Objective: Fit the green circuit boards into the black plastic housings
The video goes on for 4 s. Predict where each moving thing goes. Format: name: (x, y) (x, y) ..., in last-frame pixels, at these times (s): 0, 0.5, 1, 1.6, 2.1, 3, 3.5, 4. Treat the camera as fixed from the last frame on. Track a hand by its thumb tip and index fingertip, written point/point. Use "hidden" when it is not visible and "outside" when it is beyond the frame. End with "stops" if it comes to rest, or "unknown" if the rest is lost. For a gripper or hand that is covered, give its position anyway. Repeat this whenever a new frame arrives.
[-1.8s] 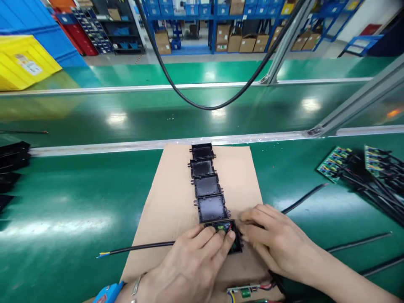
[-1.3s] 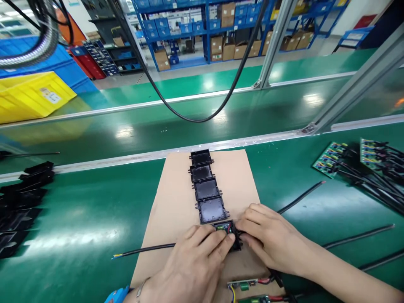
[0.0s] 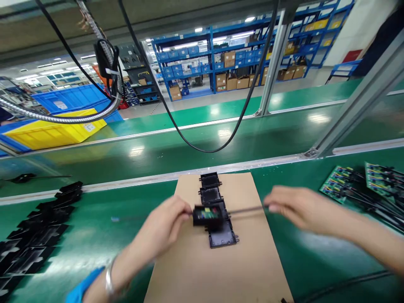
black housing with cabled circuit board: (208, 215) (125, 168) stops
green circuit board with cables: outside outside (232, 270) (224, 240) (230, 271) (230, 272) stops
black plastic housing: (222, 236) (222, 236) (222, 236) (217, 235) (226, 273) (231, 275) (229, 274) (227, 275)
left hand: (186, 209)/(191, 213) (194, 186)/(197, 185) (231, 293)/outside (222, 271)/(218, 242) (206, 285)/(216, 270) (221, 295)/(224, 261) (217, 295)/(221, 256) (219, 267)/(216, 297)
right hand: (268, 203)/(262, 205) (250, 220)/(248, 218) (252, 269)/(264, 276) (241, 243)/(233, 241) (245, 276)/(241, 273) (239, 277)/(239, 277) (236, 285)/(240, 280) (238, 292)/(241, 295)

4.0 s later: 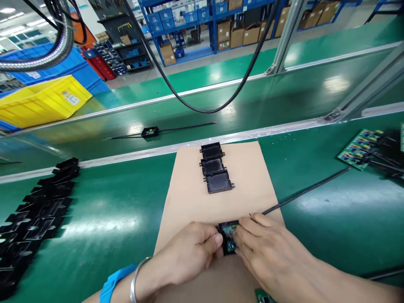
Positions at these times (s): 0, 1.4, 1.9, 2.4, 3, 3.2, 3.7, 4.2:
green circuit board with cables: (231, 238) (234, 233) (227, 239) (231, 242) (230, 233) (226, 231) (237, 227) (230, 227)
black plastic housing: (230, 239) (234, 235) (228, 240) (232, 242) (230, 233) (226, 231) (236, 231) (231, 229)
left hand: (222, 234)/(219, 259) (210, 254)/(218, 260) (203, 242)/(213, 245) (206, 242)/(215, 244) (217, 250)/(226, 246) (217, 249)/(228, 245) (228, 249)/(244, 239) (229, 248)/(241, 239)
right hand: (241, 253)/(243, 256) (238, 263)/(244, 265) (231, 239)/(237, 241) unknown

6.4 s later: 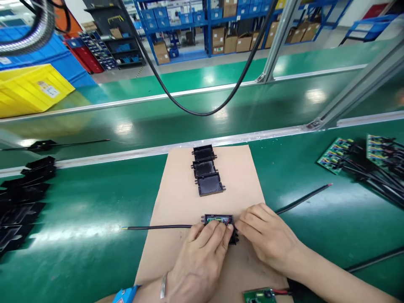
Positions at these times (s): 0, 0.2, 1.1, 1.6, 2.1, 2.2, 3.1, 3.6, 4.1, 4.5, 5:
green circuit board with cables: (219, 224) (219, 234) (200, 122) (141, 140) stops
black plastic housing: (220, 227) (219, 235) (200, 123) (141, 140) stops
green circuit board with cables: (259, 296) (259, 296) (258, 292) (257, 290) (228, 242) (228, 238) (222, 232) stops
black plastic housing: (210, 184) (210, 184) (210, 184) (214, 195) (220, 235) stops
left hand: (219, 249)/(233, 229) (204, 241)/(217, 213) (188, 128)/(188, 122) (212, 223)/(220, 209) (225, 255)/(212, 269) (228, 256)/(215, 269) (198, 246)/(206, 242) (201, 246)/(206, 244) (209, 251)/(217, 220) (211, 249)/(217, 222) (209, 251)/(214, 225)
right hand: (246, 226)/(236, 231) (246, 228)/(237, 226) (239, 120)/(232, 122) (274, 281)/(261, 282) (250, 236)/(255, 246) (248, 231)/(249, 240) (232, 240)/(231, 237) (232, 235)/(234, 242) (233, 233)/(229, 237) (232, 228)/(229, 236) (232, 229)/(228, 237)

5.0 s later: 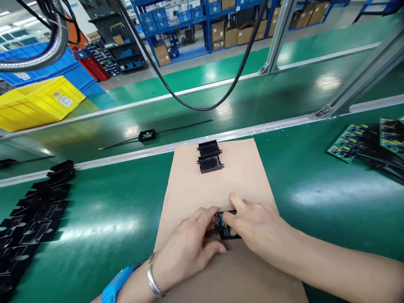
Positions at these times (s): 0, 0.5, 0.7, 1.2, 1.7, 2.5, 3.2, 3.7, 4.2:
green circuit board with cables: (227, 225) (229, 225) (229, 224) (225, 226) (233, 226) (234, 221) (231, 220) stops
left hand: (218, 241)/(221, 217) (210, 229)/(217, 231) (211, 233)/(217, 228) (209, 237)/(217, 229) (219, 242)/(229, 236) (220, 248)/(243, 229) (227, 245)/(242, 231) (229, 244)/(242, 229) (231, 246)/(241, 225)
right hand: (239, 220)/(236, 227) (238, 219)/(234, 225) (233, 222)/(234, 227) (229, 222)/(230, 227) (238, 225)/(235, 223) (268, 226)/(257, 219) (252, 207)/(258, 220) (269, 220)/(260, 231) (263, 226)/(256, 230)

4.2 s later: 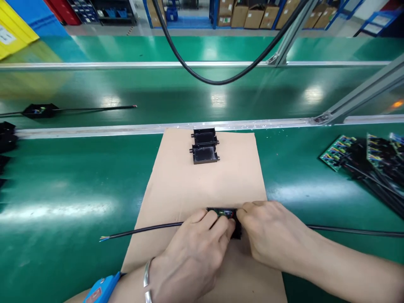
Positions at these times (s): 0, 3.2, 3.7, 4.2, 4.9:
green circuit board with cables: (224, 219) (189, 80) stops
black plastic housing: (225, 222) (189, 80) stops
black plastic housing: (205, 154) (204, 164) (216, 200) stops
black plastic housing: (205, 137) (202, 145) (211, 177) stops
bunch of green circuit boards with cables: (338, 152) hidden (350, 153) outside (398, 187)
left hand: (219, 249)/(232, 226) (140, 176)/(143, 163) unknown
right hand: (253, 229)/(246, 232) (202, 155)/(202, 159) (342, 151)/(351, 137) outside outside

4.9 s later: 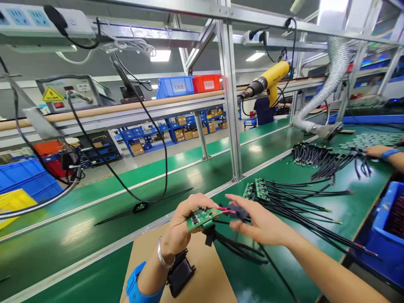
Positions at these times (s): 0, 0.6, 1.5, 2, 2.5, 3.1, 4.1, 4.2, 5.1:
bunch of green circuit boards with cables: (203, 219) (179, 219) outside outside outside stops
green circuit board with cables: hidden hidden hidden hidden hidden (166, 255) (172, 262) stops
left hand: (204, 216)/(215, 207) (187, 244)/(192, 241) outside unknown
right hand: (236, 221)/(228, 199) (229, 232)/(244, 246) (203, 302)/(202, 297) unknown

